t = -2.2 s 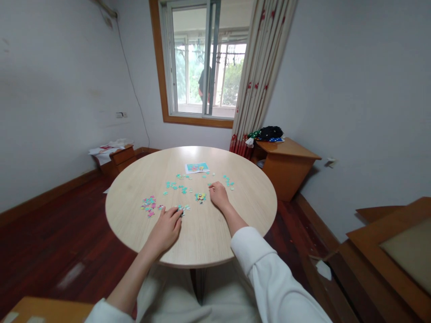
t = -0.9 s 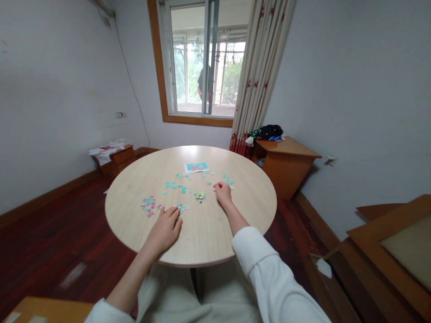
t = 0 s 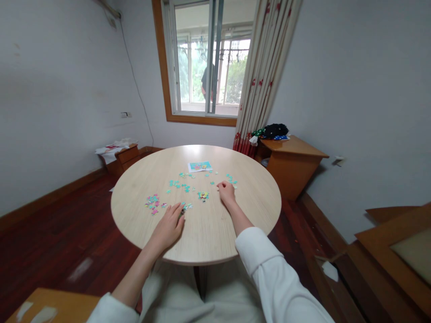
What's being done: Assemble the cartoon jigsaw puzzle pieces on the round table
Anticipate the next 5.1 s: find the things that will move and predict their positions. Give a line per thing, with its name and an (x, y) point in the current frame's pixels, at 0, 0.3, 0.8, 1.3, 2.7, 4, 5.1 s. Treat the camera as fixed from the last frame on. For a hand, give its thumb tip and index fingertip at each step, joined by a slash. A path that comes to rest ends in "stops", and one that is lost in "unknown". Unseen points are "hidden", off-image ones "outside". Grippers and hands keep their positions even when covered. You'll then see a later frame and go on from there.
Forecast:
left hand: (183, 216)/(186, 206) (182, 215)/(186, 206) (182, 215)/(186, 207) (182, 215)/(185, 207) (181, 215)/(182, 208) (181, 215)/(183, 209) (183, 217)/(185, 218)
right hand: (220, 185)/(216, 187) (220, 185)/(216, 187) (220, 185)/(217, 187) (220, 186)/(217, 187) (243, 186)/(239, 183) (241, 185)/(237, 182) (236, 187)/(233, 188)

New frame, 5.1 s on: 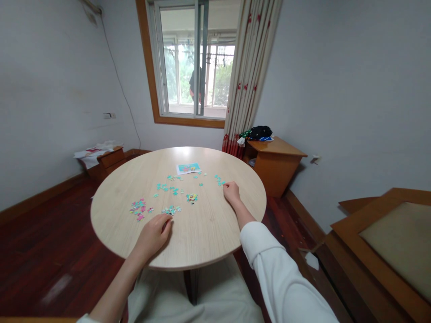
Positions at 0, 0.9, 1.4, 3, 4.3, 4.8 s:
yellow-green puzzle piece: (224, 186) (222, 187) (224, 187) (222, 187) (195, 199) (195, 199)
left hand: (170, 221)/(173, 222) (170, 221)/(173, 221) (169, 221)/(173, 221) (171, 221)/(175, 222) (191, 213)/(196, 206) (190, 213)/(196, 207)
right hand: (225, 187)/(222, 188) (221, 189)/(222, 188) (224, 188)/(221, 188) (221, 190)/(220, 186) (195, 200)/(195, 199) unknown

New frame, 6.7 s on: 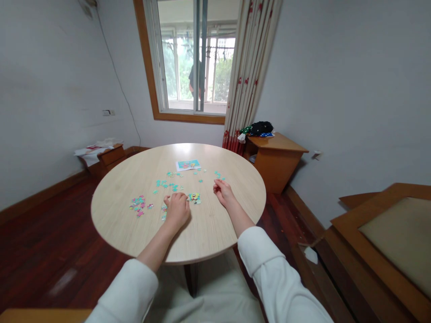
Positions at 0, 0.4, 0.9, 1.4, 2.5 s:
left hand: (185, 201)/(190, 201) (187, 204)/(194, 204) (187, 204)/(194, 201) (169, 194)/(170, 188) (142, 192)/(140, 193)

